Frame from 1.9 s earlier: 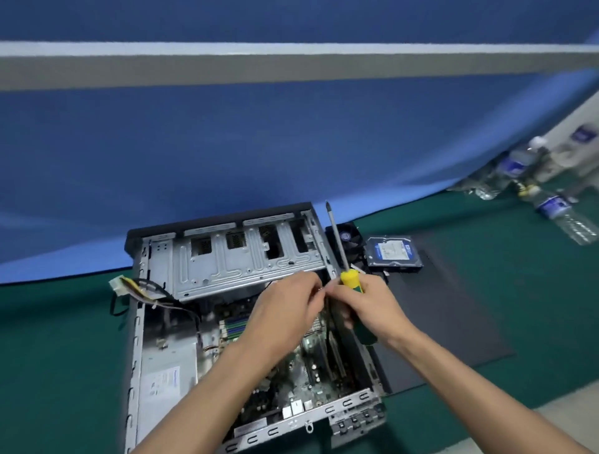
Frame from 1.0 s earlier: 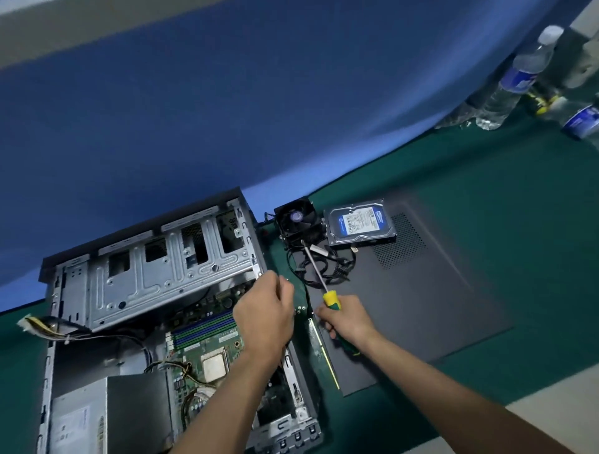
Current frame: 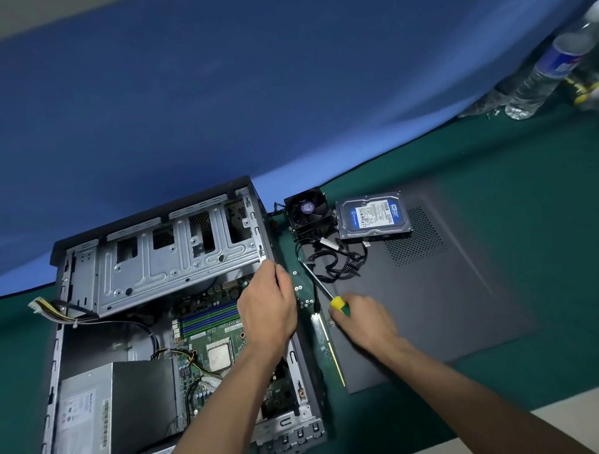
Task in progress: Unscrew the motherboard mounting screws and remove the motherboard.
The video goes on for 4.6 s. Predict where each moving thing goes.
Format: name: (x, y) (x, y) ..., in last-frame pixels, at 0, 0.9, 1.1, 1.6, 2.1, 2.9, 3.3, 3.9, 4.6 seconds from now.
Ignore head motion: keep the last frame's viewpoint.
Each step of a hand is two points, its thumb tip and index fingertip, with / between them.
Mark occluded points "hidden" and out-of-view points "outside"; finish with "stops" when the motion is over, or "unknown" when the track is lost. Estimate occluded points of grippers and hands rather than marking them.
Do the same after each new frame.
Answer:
green and yellow screwdriver: (339, 303) (357, 304) (352, 307) (337, 314) stops
left hand: (276, 265)/(283, 285) (276, 270)/(284, 283) (274, 272)/(284, 288) (196, 343)/(198, 333) (188, 342)/(184, 354) (186, 351)/(187, 335) (192, 334)/(175, 326) (180, 313)/(170, 324) (183, 315)/(181, 330)
right hand: (331, 306)/(342, 312) (344, 295)/(355, 287) (316, 282)/(319, 288) (223, 319)/(226, 310) (255, 326)/(257, 318) (261, 328)/(249, 336) (265, 324)/(260, 322) (266, 325)/(261, 312) (265, 329)/(265, 305)

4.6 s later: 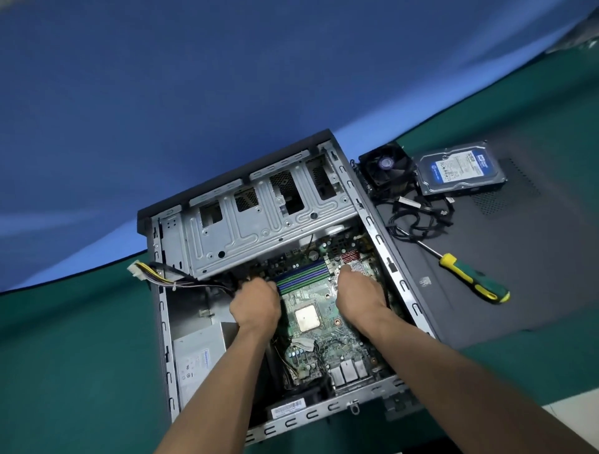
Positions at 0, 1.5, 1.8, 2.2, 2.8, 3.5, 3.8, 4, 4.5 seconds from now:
black cable bundle with colored connectors: hidden (290, 221) (300, 224) (300, 224) (339, 244) (269, 239) (272, 223) (284, 219) (257, 241)
left hand: (266, 280)/(263, 295) (249, 234)/(244, 251) (256, 232)/(259, 252) (376, 275)/(371, 252) (364, 244)/(367, 259) (292, 231)/(285, 240) (261, 192)/(265, 204) (264, 205)/(266, 212) (240, 204)/(249, 212)
right hand: (352, 291)/(347, 267) (286, 206)/(284, 214) (329, 208)/(326, 212) (371, 211)/(372, 212) (372, 211)/(370, 213) (302, 244)/(300, 238) (291, 218)/(290, 235) (308, 213)/(310, 231) (256, 253)/(257, 240)

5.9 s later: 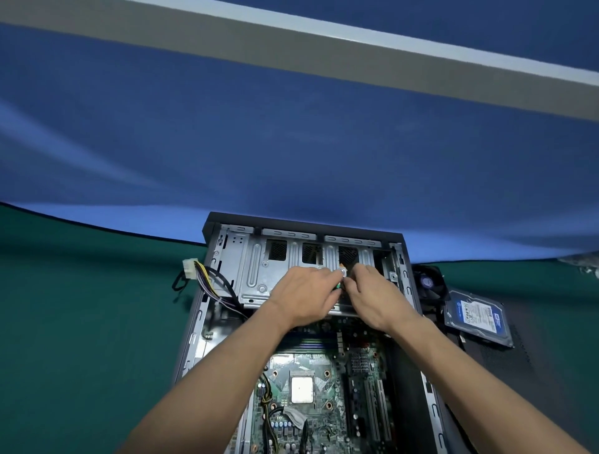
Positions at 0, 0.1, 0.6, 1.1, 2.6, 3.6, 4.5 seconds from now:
green motherboard: (321, 388) (321, 388) (321, 388) (321, 388) (326, 382) (333, 375) (326, 369)
black cable bundle with colored connectors: (343, 284) (344, 285) (347, 294) (353, 302) stops
left hand: (341, 286)/(334, 282) (343, 283)/(331, 282) (333, 276)/(323, 283) (333, 326)/(323, 333) (295, 356)/(276, 340) (285, 373)/(285, 357) (289, 426)/(276, 394)
right hand: (343, 277)/(349, 284) (346, 279)/(350, 286) (357, 275)/(353, 292) (353, 330)/(361, 349) (347, 368)/(355, 382) (316, 425)/(325, 424) (335, 408)/(332, 400)

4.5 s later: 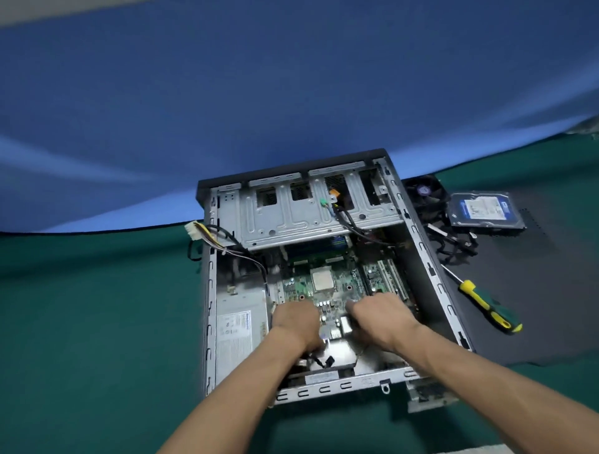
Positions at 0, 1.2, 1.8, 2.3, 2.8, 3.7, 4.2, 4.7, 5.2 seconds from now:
green motherboard: (339, 286) (338, 271) (313, 266) (346, 213) (409, 200) outside outside outside (593, 287)
left hand: (320, 342)/(303, 321) (296, 305)/(256, 271) (256, 288)/(261, 285) (259, 238)/(267, 245) (354, 202)/(336, 220) (591, 301)/outside outside (509, 294)/(499, 304) (503, 291)/(487, 298)
right hand: (357, 318)/(354, 314) (344, 292)/(344, 270) (319, 268)/(309, 235) (405, 164)/(429, 146) (593, 110)/(553, 125) outside (595, 259)/(564, 260) (573, 295)/(582, 287) (524, 305)/(512, 292)

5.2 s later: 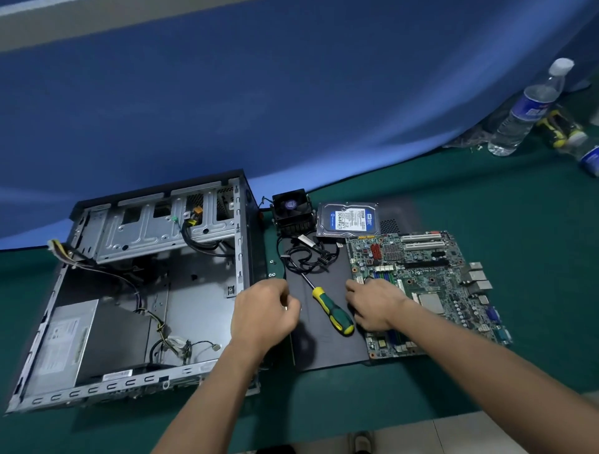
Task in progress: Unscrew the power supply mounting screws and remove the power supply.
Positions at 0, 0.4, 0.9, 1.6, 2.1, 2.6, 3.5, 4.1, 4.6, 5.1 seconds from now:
green and yellow screwdriver: (318, 293) (318, 293) (315, 295) (111, 393) outside outside outside outside outside outside
left hand: (289, 296)/(282, 303) (291, 296)/(283, 305) (290, 298)/(284, 306) (78, 376)/(95, 353) (33, 442)/(43, 428) (62, 429)/(72, 408) (72, 413)/(84, 406) (71, 410)/(87, 404) (76, 408)/(88, 403) (77, 410)/(86, 405)
right hand: (350, 309)/(352, 298) (328, 304)/(341, 302) (325, 305)/(334, 317) (80, 418)/(93, 453) outside outside outside outside outside outside

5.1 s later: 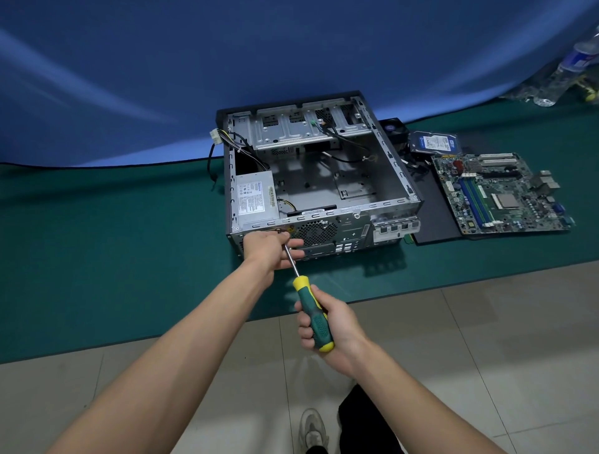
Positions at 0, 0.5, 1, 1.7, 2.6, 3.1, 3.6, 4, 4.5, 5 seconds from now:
green and yellow screwdriver: (301, 284) (284, 285) (287, 286) (283, 290) (285, 288) (292, 288) (292, 288) (304, 287) (389, 205) (463, 168)
left hand: (286, 236)/(289, 235) (296, 255)/(285, 259) (293, 256)/(288, 271) (284, 247)/(293, 260) (292, 252)/(293, 257) (289, 249)/(298, 257) (287, 230)/(292, 234) (281, 232)/(288, 235) (351, 203)/(352, 209) (438, 177)/(427, 182)
right hand: (307, 286)/(295, 309) (276, 283)/(278, 309) (271, 289)/(287, 307) (279, 296)/(271, 309) (271, 295)/(282, 310) (281, 289)/(278, 308) (291, 290)/(291, 301) (303, 280)/(304, 296) (373, 213)/(384, 218) (441, 173)/(444, 175)

